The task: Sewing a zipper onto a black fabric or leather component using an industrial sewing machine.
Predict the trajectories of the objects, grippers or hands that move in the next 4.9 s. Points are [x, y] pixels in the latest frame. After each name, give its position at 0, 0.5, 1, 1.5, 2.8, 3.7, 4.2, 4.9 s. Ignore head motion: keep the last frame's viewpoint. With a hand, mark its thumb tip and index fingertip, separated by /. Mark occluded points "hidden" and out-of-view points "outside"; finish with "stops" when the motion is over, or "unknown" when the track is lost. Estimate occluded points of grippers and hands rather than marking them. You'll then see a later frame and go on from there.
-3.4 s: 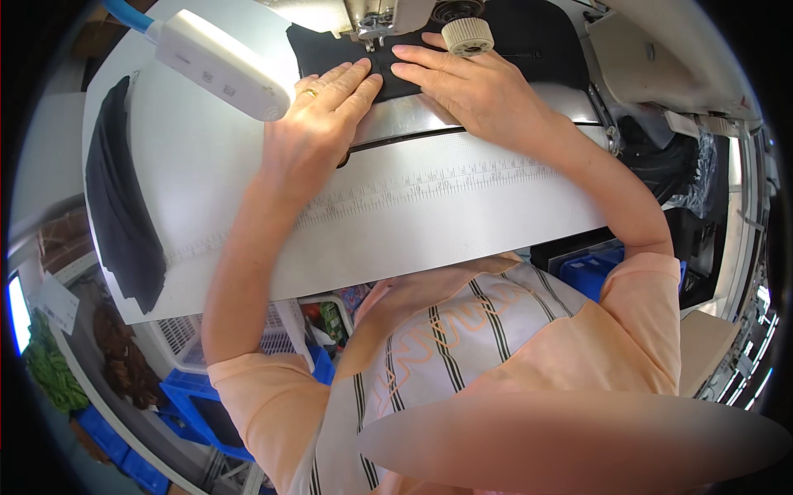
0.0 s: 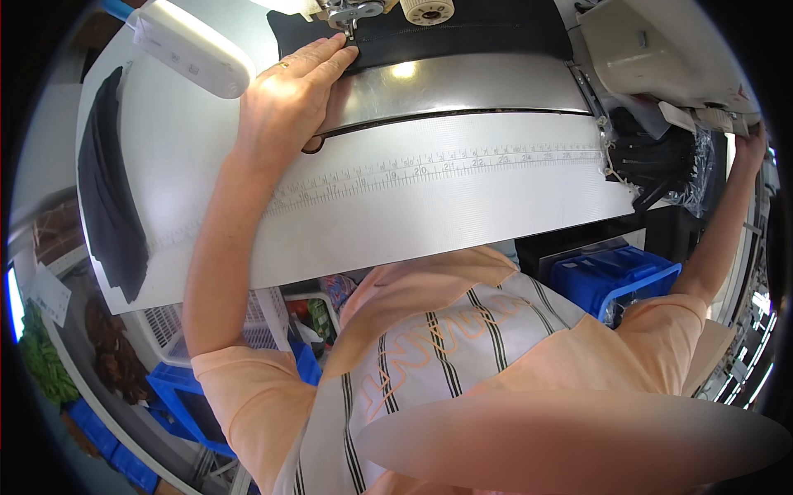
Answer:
black fabric panel with zipper: [415, 35] [411, 29] [407, 31] [406, 34] [440, 64] [435, 144] [432, 136] [430, 135]
left hand: [327, 73]/[345, 49] [329, 79]/[348, 50] [326, 81]/[345, 56] [325, 78]/[347, 52] [312, 71]/[324, 45] [370, 117]/[360, 71] [366, 105]/[351, 65] [361, 110]/[343, 66]

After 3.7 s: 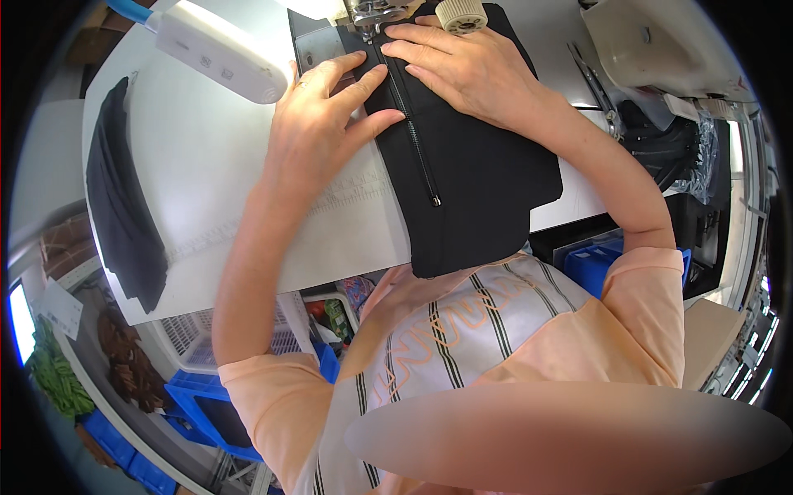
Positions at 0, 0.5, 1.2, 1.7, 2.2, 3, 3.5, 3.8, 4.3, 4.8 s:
black fabric panel with zipper: [456, 142] [455, 135] [451, 133] [455, 133] [453, 122] [453, 135] [456, 134] [455, 130] [458, 137] [455, 123]
left hand: [391, 117]/[380, 72] [388, 105]/[371, 66] [383, 111]/[363, 67] [416, 249]/[440, 212] [441, 174]/[408, 173] [415, 238]/[432, 193] [406, 233]/[434, 194] [423, 249]/[437, 200] [393, 152]/[381, 130] [380, 132]/[374, 107]
right hand: [411, 70]/[393, 49] [421, 61]/[392, 34] [430, 66]/[403, 37] [495, 210]/[502, 201] [487, 250]/[483, 208] [515, 275]/[525, 250] [445, 100]/[403, 86] [466, 180]/[424, 160] [464, 208]/[428, 193] unknown

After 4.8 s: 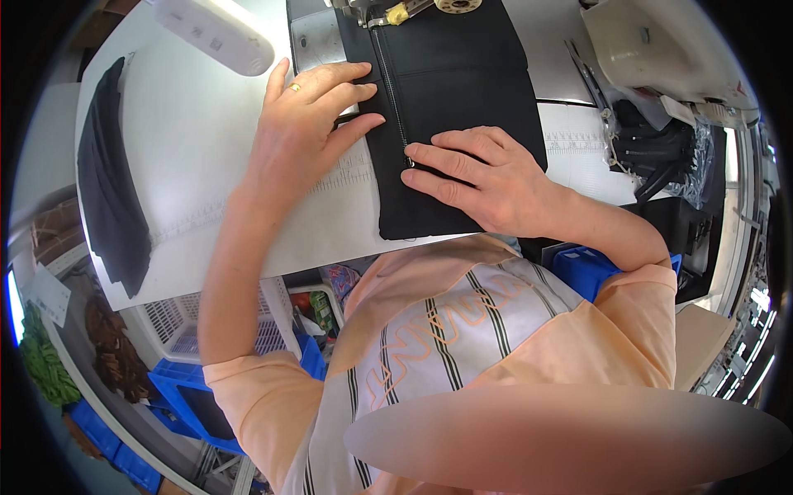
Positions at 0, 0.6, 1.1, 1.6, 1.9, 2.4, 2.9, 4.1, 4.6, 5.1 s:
black fabric panel with zipper: [446, 111] [438, 74] [422, 54] [405, 43] [410, 37] [409, 31] [418, 38] [416, 27] [417, 30] [462, 72]
left hand: [370, 118]/[365, 92] [365, 81]/[364, 61] [368, 82]/[366, 56] [370, 75]/[365, 49] [370, 75]/[368, 50] [373, 61]/[370, 40] [364, 73]/[368, 50] [361, 61]/[370, 38] [357, 59]/[370, 38] [334, 59]/[346, 37]

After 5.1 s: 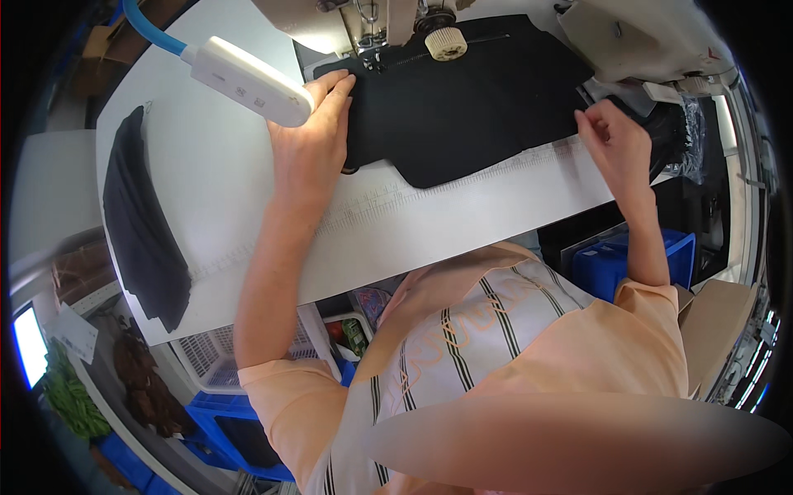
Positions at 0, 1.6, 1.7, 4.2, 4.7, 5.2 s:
black fabric panel with zipper: [461, 99] [458, 111] [458, 111] [469, 92] [445, 109] [462, 100]
left hand: [347, 101]/[354, 79] [393, 133]/[383, 88] [396, 133]/[384, 90] [403, 107]/[388, 67] [380, 124]/[362, 89] [390, 114]/[383, 73]
right hand: [576, 113]/[588, 119] [430, 83]/[406, 69] [425, 88]/[407, 71] unknown

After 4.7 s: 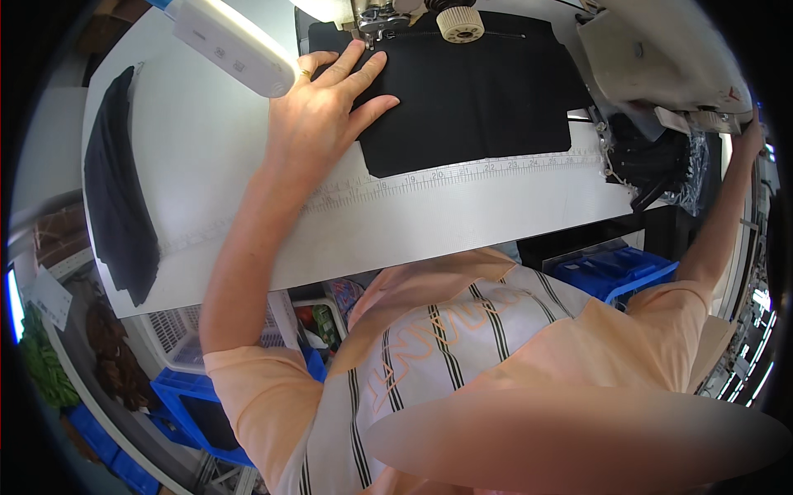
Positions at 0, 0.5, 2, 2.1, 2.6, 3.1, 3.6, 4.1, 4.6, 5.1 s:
black fabric panel with zipper: [461, 93] [498, 82] [485, 75] [484, 81] [494, 218] [521, 263] [507, 276] [494, 264] [512, 272] [474, 243]
metal thread snips: hidden hidden hidden hidden [598, 103] [598, 103] [546, 131] [467, 124] [480, 105] [557, 88]
left hand: [387, 99]/[378, 58] [401, 91]/[400, 49] [394, 100]/[392, 58] [394, 98]/[392, 57] [452, 145]/[483, 109] [487, 204]/[502, 175] [480, 208]/[482, 200] [458, 218]/[471, 208] [459, 212]/[466, 209] [303, 173]/[301, 168]

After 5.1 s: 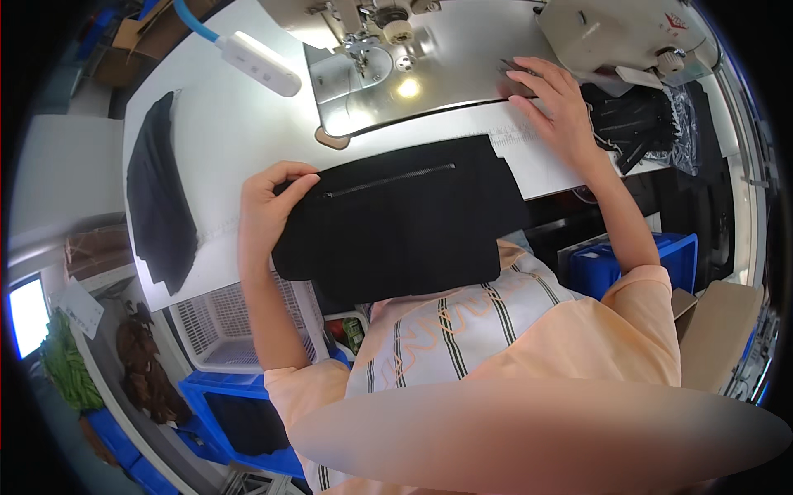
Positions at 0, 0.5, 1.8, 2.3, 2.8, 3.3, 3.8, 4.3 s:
black fabric panel with zipper: [399, 223] [400, 200] [384, 192] [247, 371] [299, 412] [229, 422] [229, 422] hidden
plain black fabric piece: [160, 198] [160, 198] [160, 198] [160, 198] [160, 198] [160, 198] [148, 186] [239, 163]
left hand: [310, 177]/[311, 173] [308, 184]/[307, 173] [325, 156]/[324, 131] [249, 322]/[240, 311] [305, 417]/[300, 420] [181, 236]/[176, 237] [162, 197]/[158, 191] [272, 145]/[262, 132]
right hand: [518, 98]/[514, 74] [482, 189]/[472, 159] [450, 107]/[448, 109] [475, 84]/[459, 63] [483, 63]/[470, 45] [507, 21]/[490, 9] [497, 93]/[484, 80] [708, 125]/[707, 120]

